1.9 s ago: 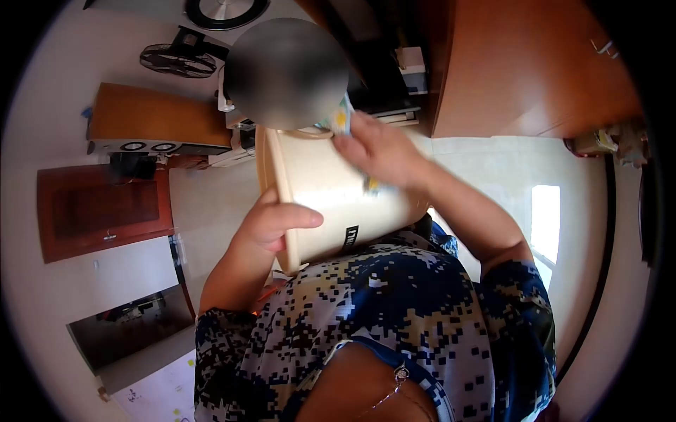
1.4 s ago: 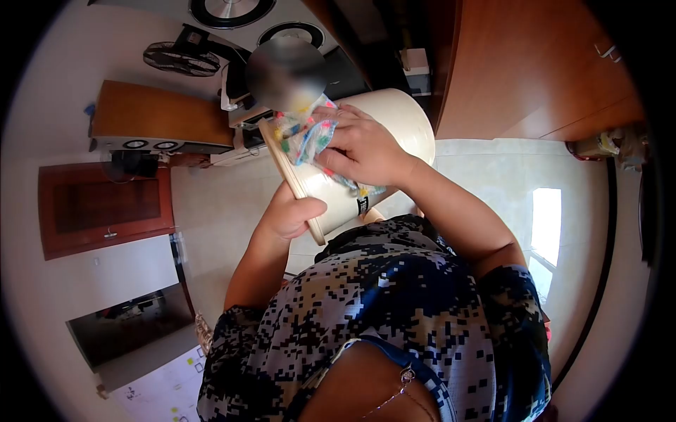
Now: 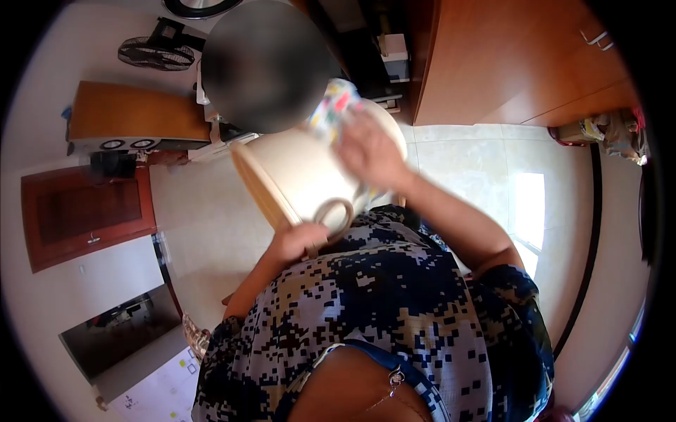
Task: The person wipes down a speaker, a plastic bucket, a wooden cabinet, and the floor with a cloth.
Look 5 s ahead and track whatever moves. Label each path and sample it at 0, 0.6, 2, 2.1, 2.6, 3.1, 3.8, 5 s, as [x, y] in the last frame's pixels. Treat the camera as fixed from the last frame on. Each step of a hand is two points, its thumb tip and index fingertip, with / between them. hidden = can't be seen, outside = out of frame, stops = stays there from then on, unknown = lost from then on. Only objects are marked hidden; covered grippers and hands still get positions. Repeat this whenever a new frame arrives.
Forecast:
beige plastic bucket: [315, 171] [302, 154] [287, 188] [272, 192] [286, 175] [302, 189] [296, 184] [197, 205]
colorful polka-dot cloth: [336, 111] [299, 160] [330, 119] [290, 133] [257, 164] [278, 153] [351, 130] [299, 158]
left hand: [317, 225]/[321, 197] [304, 229]/[303, 183] [288, 222]/[305, 175] [287, 222]/[297, 166] [288, 224]/[290, 171] [309, 241]/[316, 189] [289, 240]/[300, 196] [216, 249]/[222, 211]
right hand: [336, 151]/[333, 129] [321, 181]/[303, 155] [326, 122]/[325, 106] [307, 179]/[291, 146] [290, 215]/[274, 200] [263, 137]/[261, 124] [341, 123]/[343, 110] [276, 161]/[273, 152]

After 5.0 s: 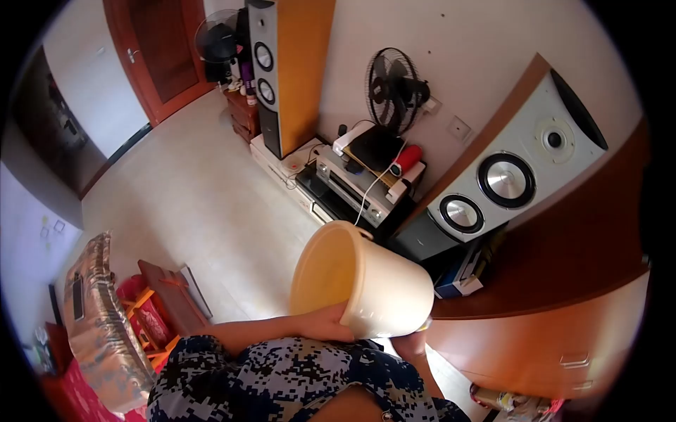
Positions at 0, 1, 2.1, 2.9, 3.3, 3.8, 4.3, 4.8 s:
beige plastic bucket: [361, 285] [318, 249] [195, 218] [191, 143] [185, 112] [163, 95] [158, 113] [180, 116]
colorful polka-dot cloth: [425, 325] [412, 254] [318, 218] [209, 126] [188, 110] [170, 93] [224, 94] [231, 100]
left hand: [352, 340]/[374, 313] [343, 295]/[353, 265] [197, 231]/[190, 223] [194, 156]/[196, 150] [190, 120]/[193, 114] [163, 97]/[166, 95] [156, 113]/[156, 118] [174, 109]/[173, 117]
right hand: [410, 310]/[404, 297] [404, 263]/[408, 251] [316, 220]/[316, 218] [206, 133]/[208, 130] [188, 109]/[189, 115] [172, 96]/[168, 95] [224, 97]/[225, 94] [230, 105]/[229, 98]

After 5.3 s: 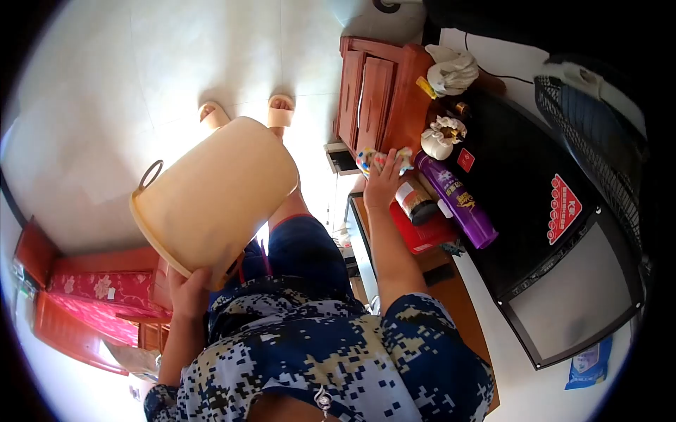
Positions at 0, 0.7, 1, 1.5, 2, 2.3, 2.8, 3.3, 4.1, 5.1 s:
beige plastic bucket: [215, 198] [187, 179] [193, 173] [185, 161] [191, 149] [184, 138] [203, 118] [216, 106] [228, 113] [233, 120]
colorful polka-dot cloth: [380, 161] [361, 155] [360, 60] [347, 50] [336, 71] [338, 88] [337, 48] [374, 33] [331, 151] [338, 152]
left hand: [205, 272]/[194, 236] [183, 235]/[178, 217] [189, 227]/[185, 211] [186, 213]/[178, 197] [180, 197]/[170, 184] [170, 183]/[157, 173] [191, 155]/[180, 146] [216, 148]/[211, 135] [224, 152]/[222, 141] [222, 159]/[221, 150]
right hand: [375, 171]/[376, 156] [357, 162]/[354, 154] [357, 79]/[353, 65] [352, 72]/[342, 57] [337, 82]/[336, 74] [335, 105]/[336, 98] [339, 54]/[338, 45] [363, 38]/[365, 38] [331, 155]/[336, 149] [338, 155]/[345, 155]

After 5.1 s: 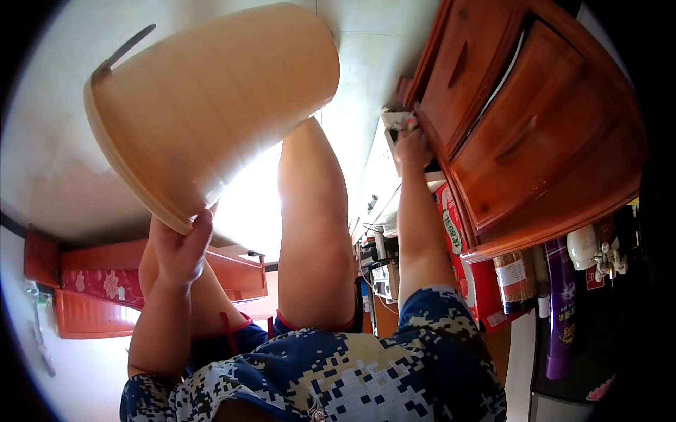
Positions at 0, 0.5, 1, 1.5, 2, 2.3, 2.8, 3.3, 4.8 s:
beige plastic bucket: [209, 108] [196, 105] [221, 105] [240, 106] [239, 107] [241, 110] [243, 103] [224, 115] [179, 126]
colorful polka-dot cloth: [409, 127] [401, 138] [393, 151] [361, 177] [430, 202] [414, 190] [388, 158] [519, 197] [431, 255]
left hand: [202, 216]/[194, 197] [191, 204]/[183, 185] [217, 217]/[213, 201] [232, 212]/[227, 186] [236, 214]/[233, 192] [241, 214]/[236, 185] [244, 209]/[240, 180] [250, 212]/[243, 172] [231, 215]/[223, 159]
right hand: [409, 133]/[419, 133] [412, 121]/[419, 121] [404, 161]/[402, 149] [377, 183]/[375, 170] [423, 208]/[428, 201] [392, 189]/[407, 186] [383, 165]/[380, 157] [528, 216]/[538, 204] [438, 254]/[444, 240]

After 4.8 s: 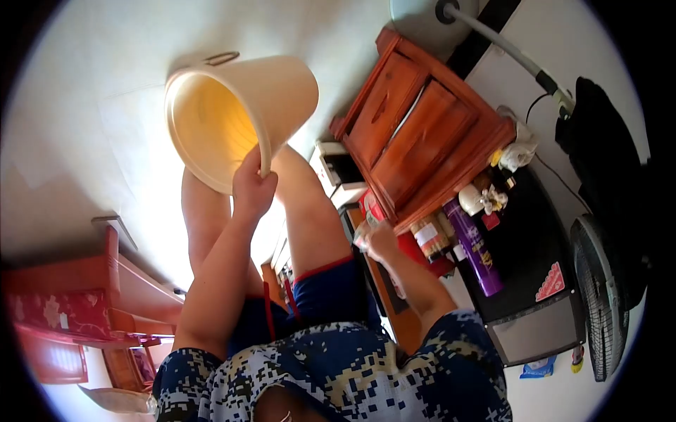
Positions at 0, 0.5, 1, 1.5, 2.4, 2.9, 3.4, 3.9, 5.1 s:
beige plastic bucket: [241, 116] [231, 91] [229, 14] [273, 7] outside [258, 3] [261, 8] [252, 28] [262, 18]
colorful polka-dot cloth: [367, 232] [470, 79] [437, 42] [458, 73] [411, 40] [427, 38] [414, 38] [452, 72] [424, 49]
left hand: [265, 178]/[266, 143] [233, 153]/[237, 121] [229, 80]/[222, 59] [266, 51]/[258, 38] [238, 47]/[230, 35] [245, 54]/[238, 41] [255, 55]/[248, 44] [260, 77]/[234, 71] [280, 57]/[245, 64]
right hand: [372, 230]/[374, 221] [463, 95]/[476, 88] [445, 45]/[444, 45] [459, 81]/[459, 75] [416, 43]/[411, 44] [437, 38]/[428, 32] [413, 39]/[413, 36] [454, 75]/[455, 71] [437, 48]/[434, 47]

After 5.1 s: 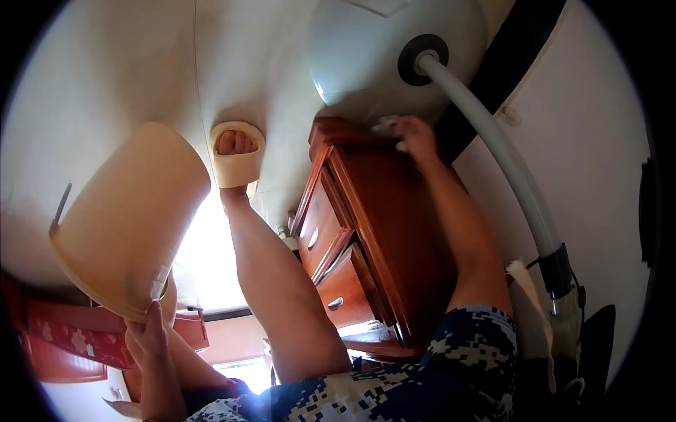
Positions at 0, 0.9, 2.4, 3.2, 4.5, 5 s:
beige plastic bucket: [132, 219] [122, 226] [102, 289] [138, 312] [156, 307] [159, 303]
colorful polka-dot cloth: [389, 129] [352, 143] [305, 157] [286, 214] [283, 211] [278, 212]
left hand: [150, 302]/[136, 296] [135, 309]/[123, 294] [127, 342]/[120, 332] [156, 360]/[139, 347] [177, 356]/[169, 346] [177, 353]/[170, 343]
right hand: [408, 126]/[406, 122] [353, 131]/[351, 133] [302, 175]/[306, 171] [282, 233]/[284, 223] [292, 219]/[292, 212] [267, 216]/[284, 211]

